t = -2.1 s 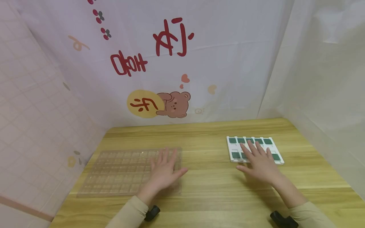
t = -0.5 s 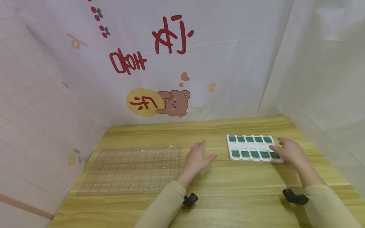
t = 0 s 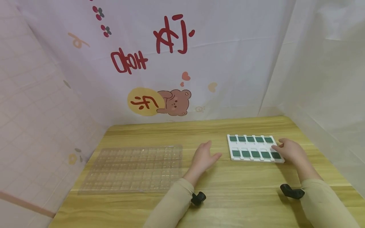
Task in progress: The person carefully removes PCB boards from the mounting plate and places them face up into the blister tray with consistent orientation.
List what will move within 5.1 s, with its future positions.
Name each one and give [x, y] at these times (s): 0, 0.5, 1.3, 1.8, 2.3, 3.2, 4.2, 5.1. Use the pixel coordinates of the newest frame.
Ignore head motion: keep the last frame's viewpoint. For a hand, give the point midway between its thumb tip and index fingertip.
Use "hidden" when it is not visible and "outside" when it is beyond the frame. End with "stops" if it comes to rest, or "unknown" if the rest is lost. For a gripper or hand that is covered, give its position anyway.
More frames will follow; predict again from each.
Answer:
white plastic mounting plate: [255, 148] [255, 148] [255, 148] [252, 149] [249, 150] [242, 154] [227, 155] [219, 158]
small green PCB board: [233, 139] [233, 139] [233, 138] [230, 140] [226, 142] [219, 145] [206, 147] [198, 149]
small green PCB board: [236, 153] [236, 153] [236, 154] [234, 155] [230, 157] [223, 161] [209, 163] [200, 166]
left hand: [216, 147] [221, 147] [229, 145] [228, 146] [224, 153] [216, 155] [203, 158] [194, 159]
right hand: [279, 144] [277, 148] [277, 148] [274, 147] [270, 149] [263, 151] [248, 153] [240, 156]

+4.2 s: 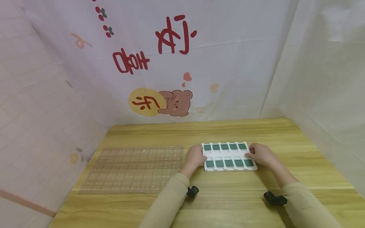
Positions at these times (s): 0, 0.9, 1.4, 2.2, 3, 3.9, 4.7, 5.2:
white plastic mounting plate: [229, 156] [220, 159] [218, 160] [214, 163] stops
small green PCB board: [207, 148] [199, 150] [197, 152] [193, 154] stops
small green PCB board: [210, 163] [201, 167] [198, 169] [195, 172] stops
left hand: [204, 158] [195, 159] [192, 161] [189, 164] [187, 164] [188, 156] [194, 146] [195, 146]
right hand: [249, 154] [241, 157] [239, 159] [236, 162] [234, 162] [237, 156] [234, 150] [232, 153]

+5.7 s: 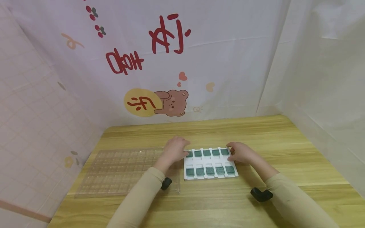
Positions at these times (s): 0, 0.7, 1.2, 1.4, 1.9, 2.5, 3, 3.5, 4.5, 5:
small green PCB board: [189, 154] [189, 154] [189, 154] [189, 154] [190, 154] [190, 153] [190, 153] [189, 153] [181, 153] [172, 151]
left hand: [190, 149] [191, 154] [190, 155] [189, 156] [190, 156] [189, 157] [190, 155] [190, 154] [183, 155] [174, 153]

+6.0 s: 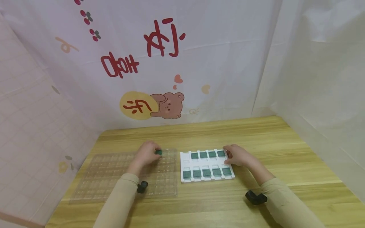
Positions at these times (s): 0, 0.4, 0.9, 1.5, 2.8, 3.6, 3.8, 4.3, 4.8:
left hand: [161, 155] [157, 154] [155, 155] [155, 156] [155, 156] [165, 154] [172, 156] [183, 164] [187, 172]

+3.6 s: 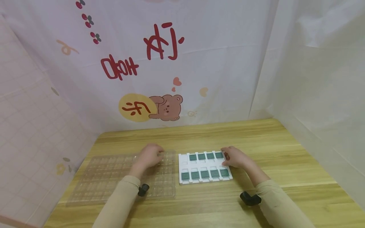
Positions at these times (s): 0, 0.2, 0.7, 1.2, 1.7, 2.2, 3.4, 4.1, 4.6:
left hand: [163, 155] [170, 157] [181, 165] [186, 173] [186, 178] [186, 179] [185, 180] [186, 179] [186, 175]

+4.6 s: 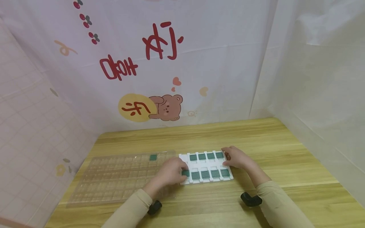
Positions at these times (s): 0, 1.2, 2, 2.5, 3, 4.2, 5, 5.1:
small green PCB board: [185, 173] [170, 154] [163, 154] stops
left hand: [186, 175] [172, 157] [164, 157] stops

